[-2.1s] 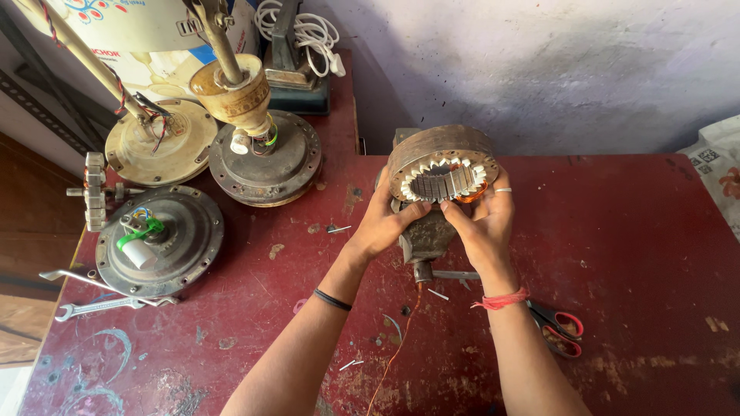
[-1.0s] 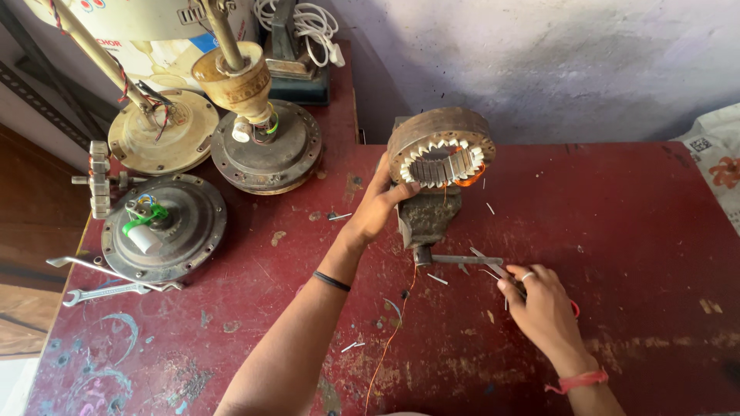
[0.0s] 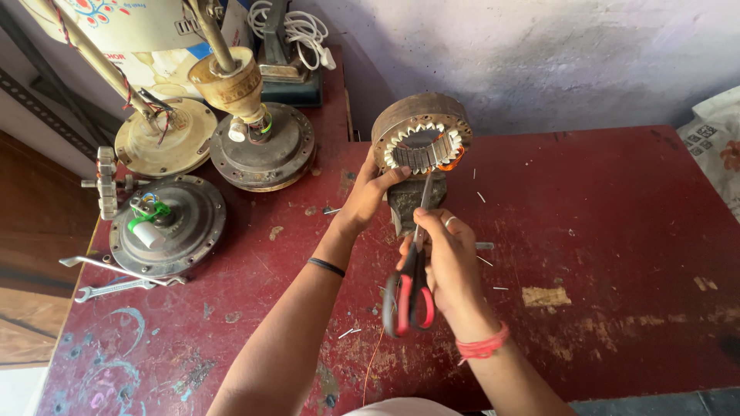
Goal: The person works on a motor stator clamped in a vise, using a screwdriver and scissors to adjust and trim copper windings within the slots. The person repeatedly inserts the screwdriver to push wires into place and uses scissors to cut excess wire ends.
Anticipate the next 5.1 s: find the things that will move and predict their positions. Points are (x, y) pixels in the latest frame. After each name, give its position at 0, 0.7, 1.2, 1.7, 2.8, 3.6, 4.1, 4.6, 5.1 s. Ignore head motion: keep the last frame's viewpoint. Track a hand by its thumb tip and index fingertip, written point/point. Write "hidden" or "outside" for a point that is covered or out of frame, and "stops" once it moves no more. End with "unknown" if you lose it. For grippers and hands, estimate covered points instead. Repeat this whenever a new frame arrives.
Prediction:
red and black scissors: (414, 261) (405, 242) (401, 239) (398, 235) (518, 293) (518, 293) (518, 293) (518, 293) (517, 284)
left hand: (405, 170)/(402, 141) (406, 173)/(402, 142) (407, 175)/(402, 143) (408, 175)/(404, 144) (410, 182)/(403, 141) (410, 181)/(406, 145) (410, 181)/(405, 144) (415, 177)/(405, 141) (413, 183)/(403, 141)
right hand: (423, 213)/(416, 222) (421, 198)/(411, 205) (420, 198)/(410, 205) (421, 195)/(409, 200) (496, 231)/(523, 208) (431, 178)/(440, 137) (428, 174)/(451, 135) (547, 271)/(513, 247) (558, 299)/(558, 304)

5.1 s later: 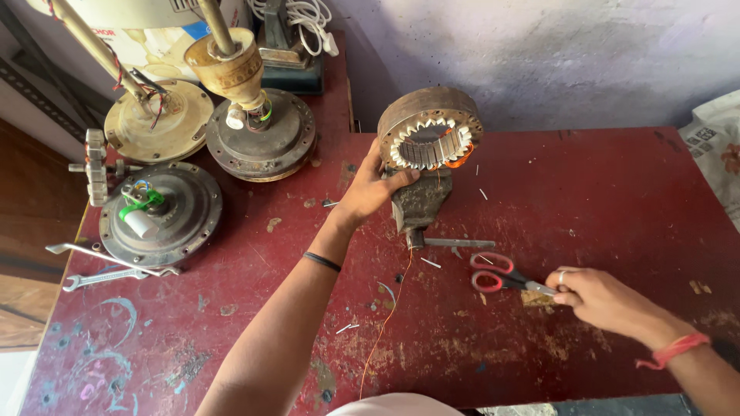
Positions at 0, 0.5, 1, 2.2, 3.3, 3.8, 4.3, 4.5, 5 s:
red and black scissors: (517, 282) (486, 151) (396, 149) (406, 142) (405, 140) (415, 141) (412, 140) (413, 141) (464, 146)
left hand: (417, 175)/(408, 132) (416, 179)/(408, 136) (412, 176)/(403, 148) (411, 178)/(404, 138) stops
right hand: (556, 297)/(555, 302) (478, 184)/(469, 183) (418, 158)/(414, 152) (427, 149)/(443, 150) (433, 148)/(446, 151) (430, 149)/(449, 152) (430, 151)/(451, 153) (430, 152)/(451, 156) (449, 161)/(455, 150)

